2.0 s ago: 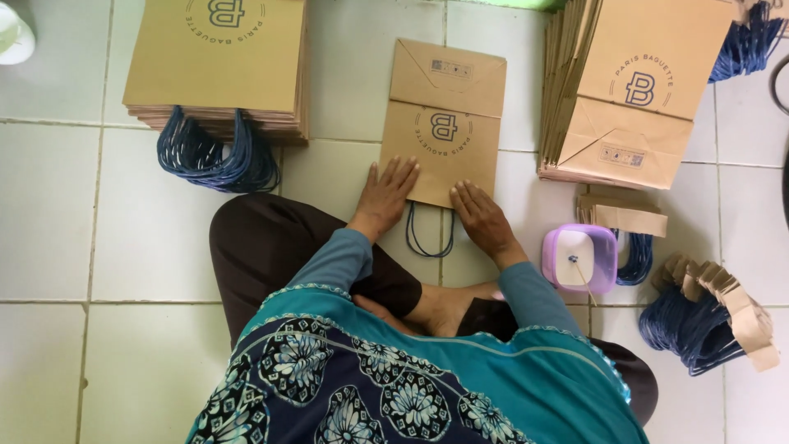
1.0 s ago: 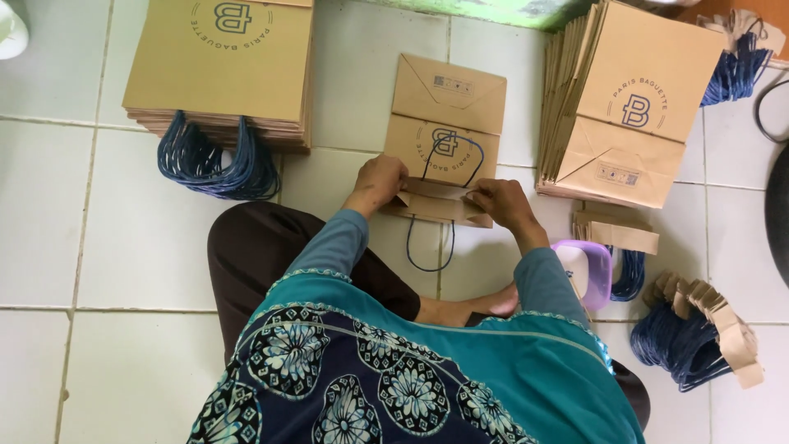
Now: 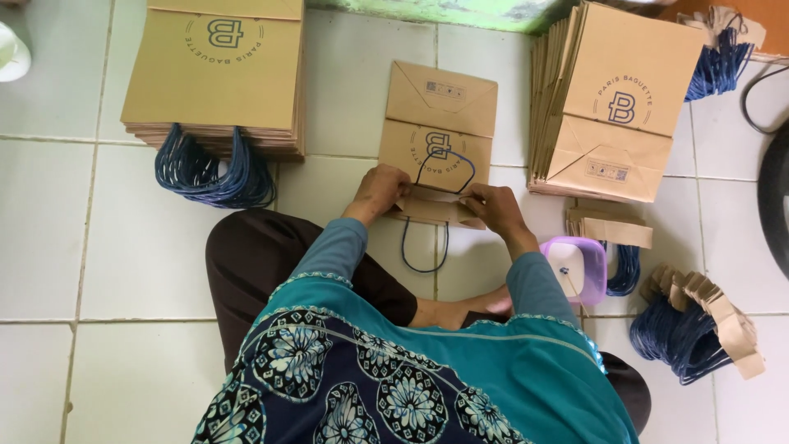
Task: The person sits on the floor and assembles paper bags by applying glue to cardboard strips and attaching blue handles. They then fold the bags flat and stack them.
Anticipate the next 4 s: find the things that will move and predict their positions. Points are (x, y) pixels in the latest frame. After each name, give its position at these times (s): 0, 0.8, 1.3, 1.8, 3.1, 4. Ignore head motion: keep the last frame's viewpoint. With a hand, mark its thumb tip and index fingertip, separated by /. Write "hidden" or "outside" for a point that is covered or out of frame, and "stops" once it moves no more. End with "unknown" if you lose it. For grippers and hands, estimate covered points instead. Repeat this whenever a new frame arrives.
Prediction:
left hand: (399, 189)/(409, 187) (402, 195)/(415, 186) (422, 202)/(422, 174) (421, 207)/(420, 177) (426, 211)/(429, 183) (437, 221)/(443, 195)
right hand: (465, 202)/(463, 199) (473, 206)/(464, 198) (448, 224)/(436, 195) (411, 223)/(426, 197) (420, 221)/(433, 199) (439, 222)/(457, 197)

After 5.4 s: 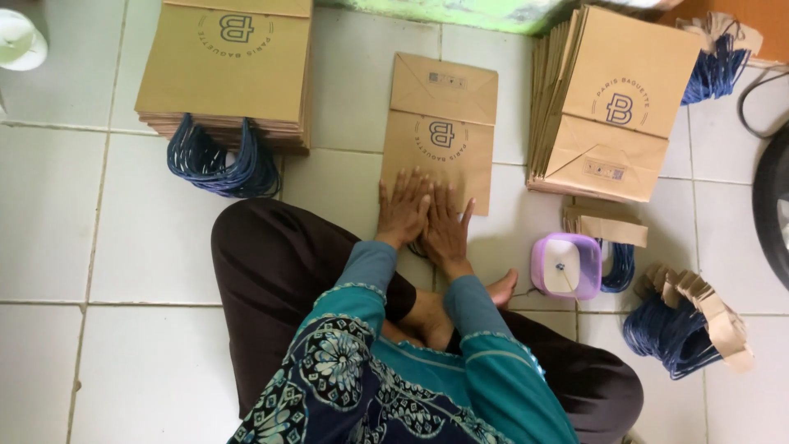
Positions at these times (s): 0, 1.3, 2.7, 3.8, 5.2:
brown paper bag with blue handles: (441, 133) (448, 132) (278, 39) (237, 45) (225, 43)
left hand: (430, 198)/(428, 178) (423, 199)/(419, 171) (177, 104)/(159, 78) (141, 77)/(142, 69) (582, 144)/(554, 122)
right hand: (422, 213)/(428, 186) (424, 213)/(426, 190) (335, 128)/(346, 112) (276, 91)/(307, 69) (640, 179)/(665, 173)

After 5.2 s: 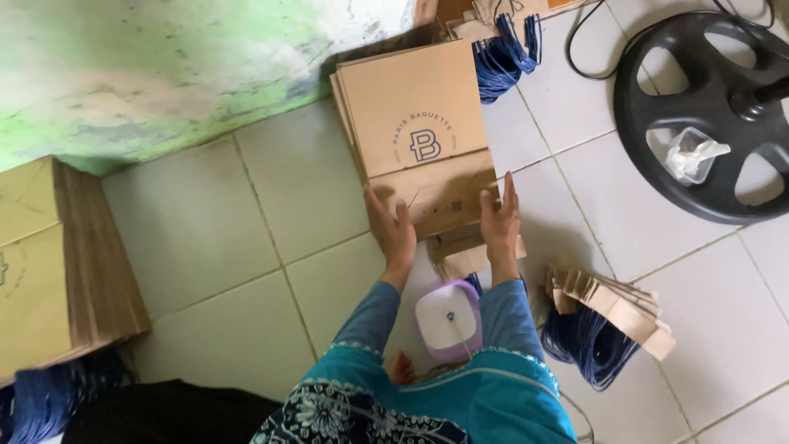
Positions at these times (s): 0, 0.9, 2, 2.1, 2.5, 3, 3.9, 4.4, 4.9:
brown paper bag without handles: (419, 138) (244, 314) (278, 284) (276, 286) (273, 302) (272, 292) stops
blue cord handles with cardboard strips: hidden hidden hidden hidden hidden (490, 250) (507, 249) (490, 243) (327, 360)
left hand: (397, 200)/(365, 185) (273, 288)/(179, 272) (248, 336)/(220, 316) (241, 339)/(215, 318) (289, 336)/(283, 313) (458, 261)/(461, 241) (475, 268)/(479, 246) (458, 270)/(462, 241) (303, 393)/(305, 368)
right hand: (485, 193)/(509, 173) (308, 354)/(273, 344) (340, 334)/(352, 306) (335, 340)/(347, 310) (438, 349)/(454, 330) (531, 305)/(545, 303) (529, 298)/(540, 291) (527, 291)/(531, 285) (367, 370)/(373, 360)

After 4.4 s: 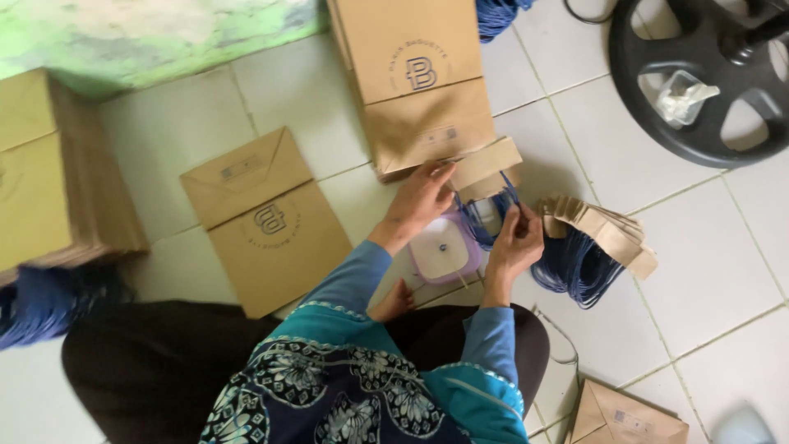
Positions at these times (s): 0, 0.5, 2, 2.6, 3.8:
blue cord handles with cardboard strips: (483, 165) (324, 276) (297, 285) (296, 281) (311, 280)
thin glue stick: (455, 268) (455, 268) (459, 254) (452, 245) (339, 289)
left hand: (451, 194)/(457, 165) (300, 306)/(301, 285) (290, 299)/(297, 287) (287, 299)/(292, 282) (302, 299)/(307, 271)
right hand: (518, 210)/(522, 206) (362, 283)/(368, 275) (469, 259)/(471, 259) (460, 254)/(465, 251) (349, 296)/(348, 295)

